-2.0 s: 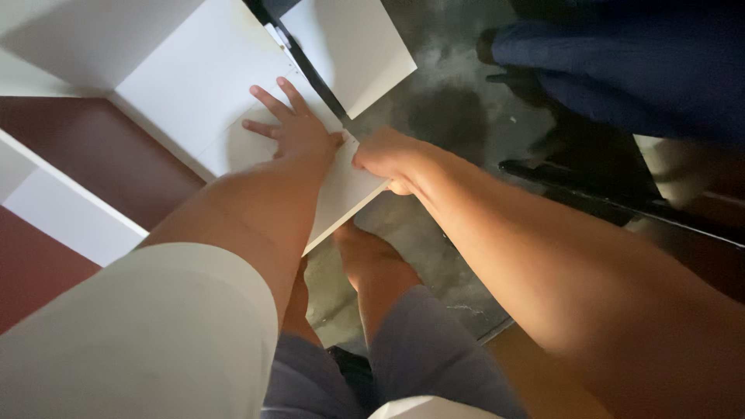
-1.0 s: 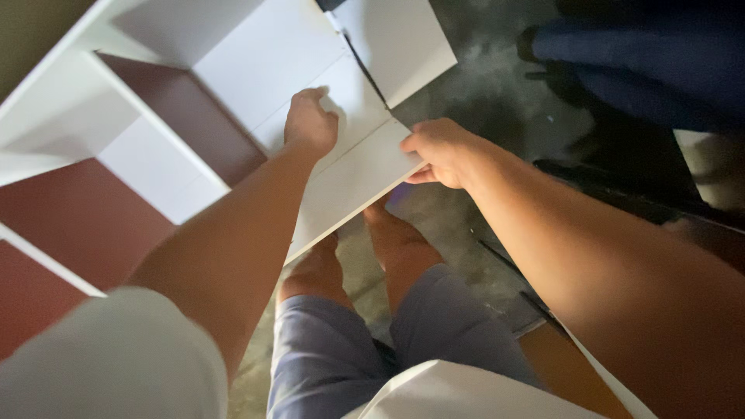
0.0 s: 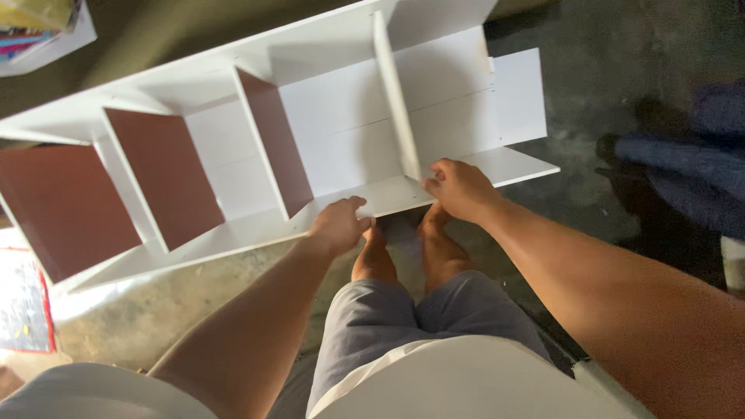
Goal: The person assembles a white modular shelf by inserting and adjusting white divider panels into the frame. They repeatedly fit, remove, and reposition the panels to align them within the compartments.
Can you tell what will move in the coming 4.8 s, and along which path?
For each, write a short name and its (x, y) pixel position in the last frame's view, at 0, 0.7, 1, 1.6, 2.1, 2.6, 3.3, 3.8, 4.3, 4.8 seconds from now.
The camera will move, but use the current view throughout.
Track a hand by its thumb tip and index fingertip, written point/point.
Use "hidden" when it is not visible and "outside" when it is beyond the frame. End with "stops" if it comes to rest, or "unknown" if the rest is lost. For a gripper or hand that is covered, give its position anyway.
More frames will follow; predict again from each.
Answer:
white divider panel with brown back: (397, 99) (397, 99) (397, 99) (375, 88) (391, 88) (407, 82) (408, 98) (410, 104) stops
left hand: (372, 221)/(361, 201) (317, 235)/(315, 213) (306, 238)/(304, 217) (292, 229)/(284, 210) (284, 160)/(249, 123) (298, 141)/(261, 89) (357, 26)/(353, 5) (359, 27)/(364, 25) (360, 27)/(366, 28) (365, 21)/outside
right hand: (426, 183)/(436, 168) (420, 184)/(432, 150) (421, 174)/(422, 150) (403, 166)/(413, 134) (415, 157)/(431, 124) (426, 134)/(445, 107) (406, 109)/(427, 112) (402, 112)/(423, 123) stops

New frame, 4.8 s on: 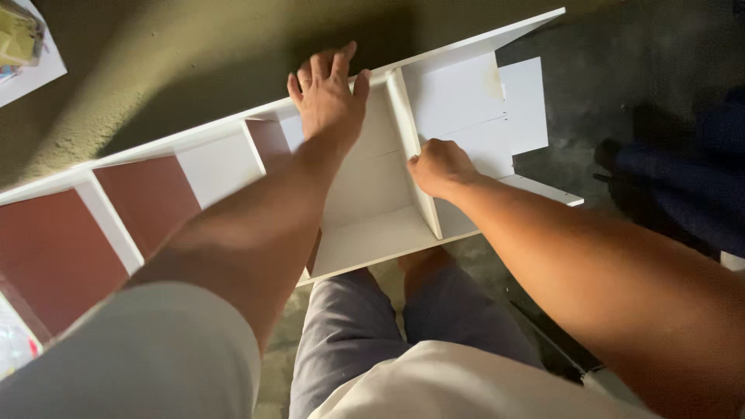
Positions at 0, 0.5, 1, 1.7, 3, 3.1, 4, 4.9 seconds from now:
white divider panel with brown back: (413, 149) (404, 127) (397, 114) (428, 120) (447, 155) (450, 148) (525, 72) (564, 98)
left hand: (365, 73)/(354, 48) (382, 137)/(368, 139) (381, 130)/(361, 126) (374, 145)/(367, 139) (367, 203)/(374, 196) (371, 200)/(378, 191) (456, 130)/(452, 124) (467, 132)/(446, 123)
right hand: (410, 157)/(430, 168) (406, 148)/(415, 156) (403, 138)/(410, 148) (433, 145)/(444, 153) (511, 194)/(507, 185) (518, 197)/(512, 190) (597, 142)/(588, 128) (608, 143)/(603, 136)

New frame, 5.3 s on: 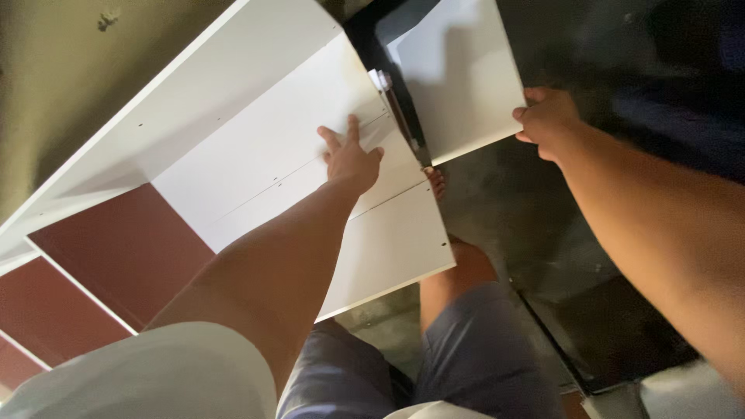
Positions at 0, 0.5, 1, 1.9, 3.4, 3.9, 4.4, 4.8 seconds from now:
white divider panel with brown back: (456, 76) (454, 75) (453, 76) (271, 401) stops
white divider panel with brown back: (122, 250) (122, 250) (122, 250) (122, 250) (122, 250) (122, 250) (259, 222) (272, 215)
left hand: (380, 151)/(352, 115) (375, 151)/(346, 113) (362, 166)/(348, 146) (229, 306)/(227, 277) (243, 339)/(240, 314) (220, 327)/(212, 298) (126, 206)/(67, 143) (175, 225)/(122, 159)
right hand: (516, 111)/(518, 98) (516, 130)/(508, 120) (508, 133)/(509, 111) (367, 225)/(366, 193) (259, 324)/(259, 291) (241, 315)/(249, 282) (272, 278)/(292, 248) (277, 266)/(298, 236)

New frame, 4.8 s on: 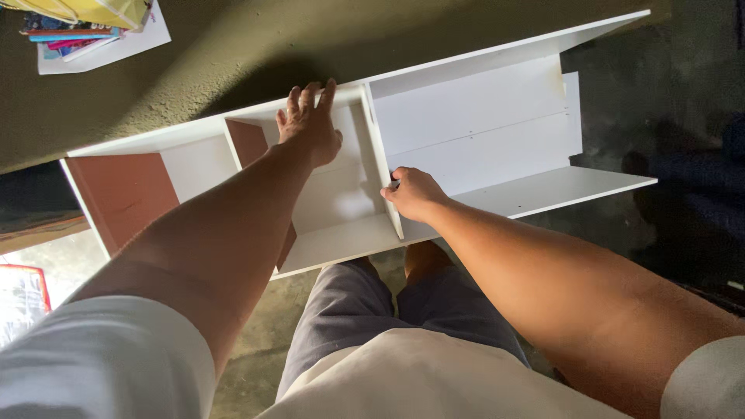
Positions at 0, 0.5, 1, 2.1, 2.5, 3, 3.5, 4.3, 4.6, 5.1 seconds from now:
white divider panel with brown back: (381, 161) (385, 162) (385, 163) (382, 149) stops
left hand: (335, 133)/(331, 76) (349, 119)/(336, 78) (364, 142)/(340, 76) (369, 152)/(330, 121) (369, 152)/(327, 121) (367, 152)/(329, 122) (367, 153)/(329, 124) (369, 154)/(318, 122) stops
right hand: (383, 191)/(395, 181) (378, 189)/(399, 199) (385, 188)/(398, 198) (378, 172)/(390, 184) (378, 167)/(388, 181) (385, 169)/(396, 184) (388, 171)/(398, 183) (370, 140)/(377, 155) (375, 144)/(387, 160) (372, 140)/(381, 155)

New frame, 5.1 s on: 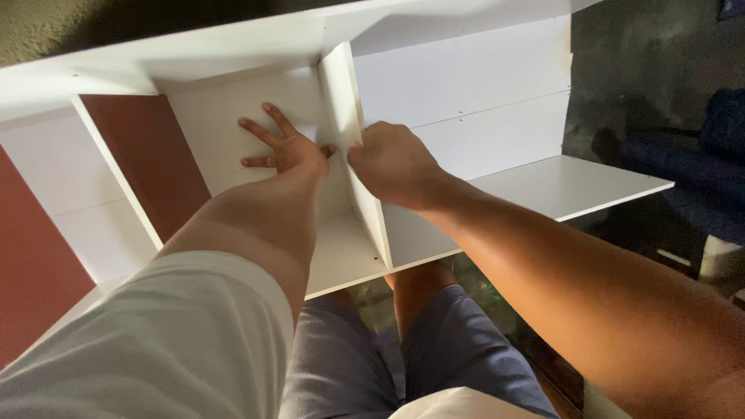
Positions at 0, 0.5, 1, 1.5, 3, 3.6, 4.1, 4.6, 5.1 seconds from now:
white divider panel with brown back: (353, 151) (351, 142) (347, 147) (345, 142) (352, 165) (350, 166) (350, 154) stops
left hand: (331, 148)/(260, 105) (340, 165)/(268, 107) (338, 196)/(284, 141) (333, 186)/(281, 143) (310, 100)/(219, 100) (318, 111)/(225, 98) (330, 146)/(253, 111) stops
right hand: (349, 147)/(360, 164) (366, 221)/(387, 243) (362, 225)/(376, 241) (361, 222)/(377, 239) (342, 112)/(360, 147) (339, 117)/(360, 150) (353, 172)/(373, 190) stops

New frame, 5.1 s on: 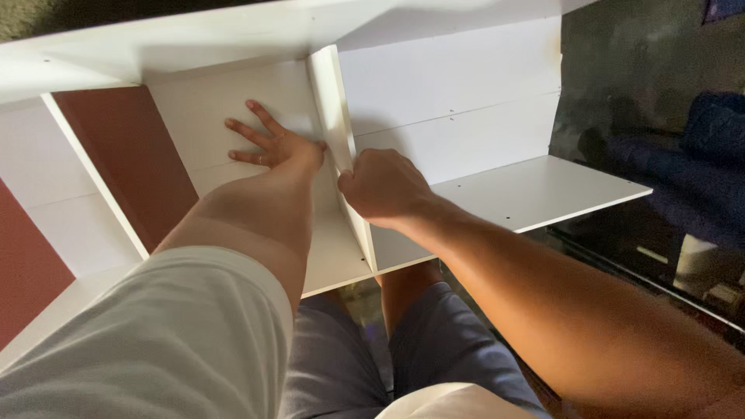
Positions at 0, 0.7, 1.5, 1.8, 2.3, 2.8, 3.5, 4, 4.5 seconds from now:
white divider panel with brown back: (342, 154) (358, 159) (431, 176) (456, 216) (497, 250) (531, 254) outside hidden hidden
left hand: (322, 142)/(242, 101) (315, 148)/(236, 112) (293, 230)/(269, 206) (278, 283)/(253, 256) (259, 341)/(229, 294) (302, 362)/(257, 278) unknown
right hand: (346, 173)/(362, 189) (366, 182)/(385, 202) (437, 213)/(467, 251) (473, 253)/(497, 274) (530, 292)/(518, 286) (590, 308)/(549, 279) outside/(667, 259) outside outside

